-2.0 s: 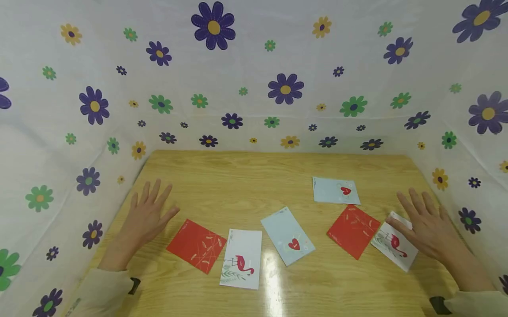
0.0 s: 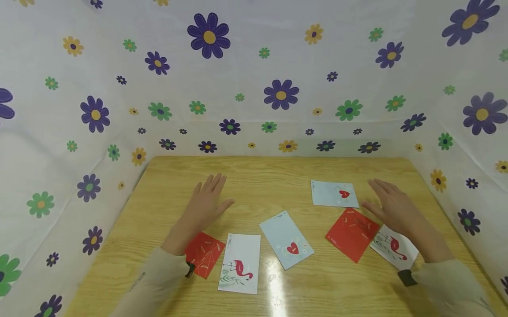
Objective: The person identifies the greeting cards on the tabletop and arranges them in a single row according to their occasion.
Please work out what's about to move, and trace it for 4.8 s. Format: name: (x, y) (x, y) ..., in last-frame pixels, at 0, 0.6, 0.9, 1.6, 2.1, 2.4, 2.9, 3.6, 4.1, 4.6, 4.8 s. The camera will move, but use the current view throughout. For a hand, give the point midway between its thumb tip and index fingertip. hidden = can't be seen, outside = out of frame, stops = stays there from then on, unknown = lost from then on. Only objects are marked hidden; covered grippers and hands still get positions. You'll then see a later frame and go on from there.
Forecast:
left hand: (231, 188) (262, 184) (277, 185) (300, 189) (307, 193) (311, 195) stops
right hand: (362, 193) (346, 186) (338, 183) (323, 184) (317, 182) (315, 183) (312, 185) (311, 186) (311, 186) (314, 181) (314, 177)

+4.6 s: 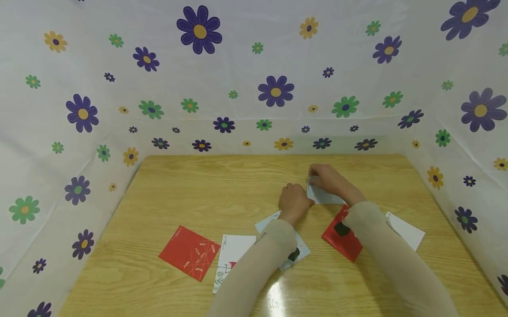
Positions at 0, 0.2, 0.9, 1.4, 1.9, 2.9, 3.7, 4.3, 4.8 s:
light blue card with red heart: (325, 194) (326, 193) (306, 163) (288, 165) (264, 171) (219, 181) (207, 192) (209, 199) (209, 201)
left hand: (308, 200) (306, 198) (289, 156) (274, 149) (253, 150) (214, 154) (201, 168) (202, 180) (202, 183)
right hand: (310, 180) (311, 176) (312, 153) (300, 151) (279, 155) (239, 161) (227, 174) (228, 181) (227, 182)

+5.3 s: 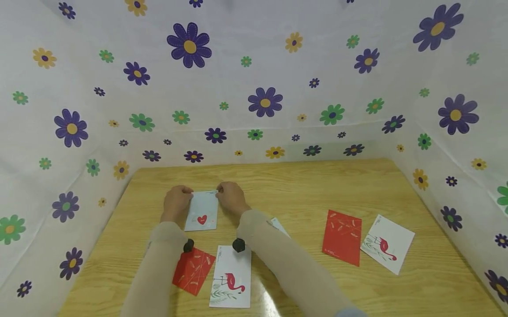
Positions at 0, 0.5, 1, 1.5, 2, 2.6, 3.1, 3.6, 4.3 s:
left hand: (195, 192) (195, 192) (194, 191) (197, 178) (219, 184) (240, 206) (248, 219) (254, 231) (260, 231)
right hand: (220, 191) (220, 191) (219, 189) (236, 175) (256, 180) (276, 195) (280, 208) (277, 218) (275, 225)

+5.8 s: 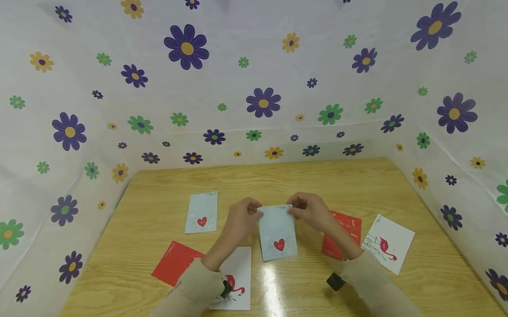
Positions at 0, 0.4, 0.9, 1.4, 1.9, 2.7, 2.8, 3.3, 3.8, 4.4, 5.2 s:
light blue card with red heart: (278, 232) (270, 222) (258, 207) (247, 194) (240, 191) (235, 198) (234, 199) (235, 204) (235, 206) stops
left hand: (263, 209) (256, 197) (244, 181) (234, 169) (228, 166) (224, 174) (224, 175) (225, 181) (224, 184) (225, 187) (224, 190)
right hand: (288, 208) (283, 198) (272, 182) (263, 171) (255, 168) (248, 176) (248, 177) (247, 182) (247, 184) (246, 187) (246, 189)

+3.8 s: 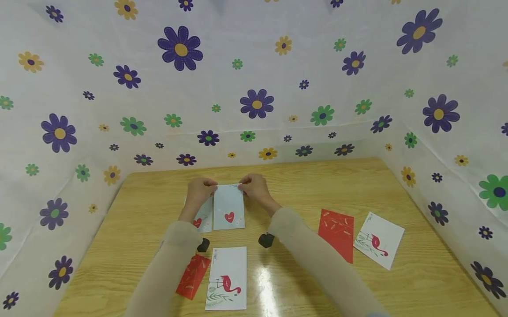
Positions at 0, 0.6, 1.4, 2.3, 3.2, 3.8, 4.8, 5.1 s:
left hand: (219, 185) (219, 188) (218, 191) (218, 191) (216, 183) (215, 190) (214, 226) (217, 236)
right hand: (241, 185) (241, 188) (240, 189) (240, 190) (246, 188) (260, 192) (256, 227) (253, 235)

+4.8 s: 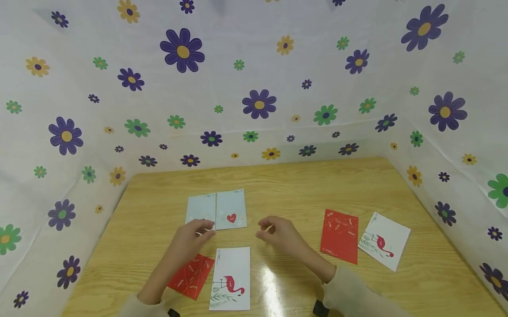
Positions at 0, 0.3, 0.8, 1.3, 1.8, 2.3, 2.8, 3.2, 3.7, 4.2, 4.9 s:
white flamingo card: (230, 278) (230, 278) (230, 278) (230, 278) (231, 278) (231, 278) (230, 278) (230, 280) (240, 275) (250, 259) (261, 232)
left hand: (217, 227) (220, 236) (224, 244) (224, 250) (227, 252) (226, 253) (226, 253) (225, 252) (229, 244) (238, 229) (248, 205)
right hand: (259, 228) (257, 236) (254, 249) (250, 252) (248, 254) (248, 255) (247, 255) (249, 254) (257, 244) (266, 229) (278, 205)

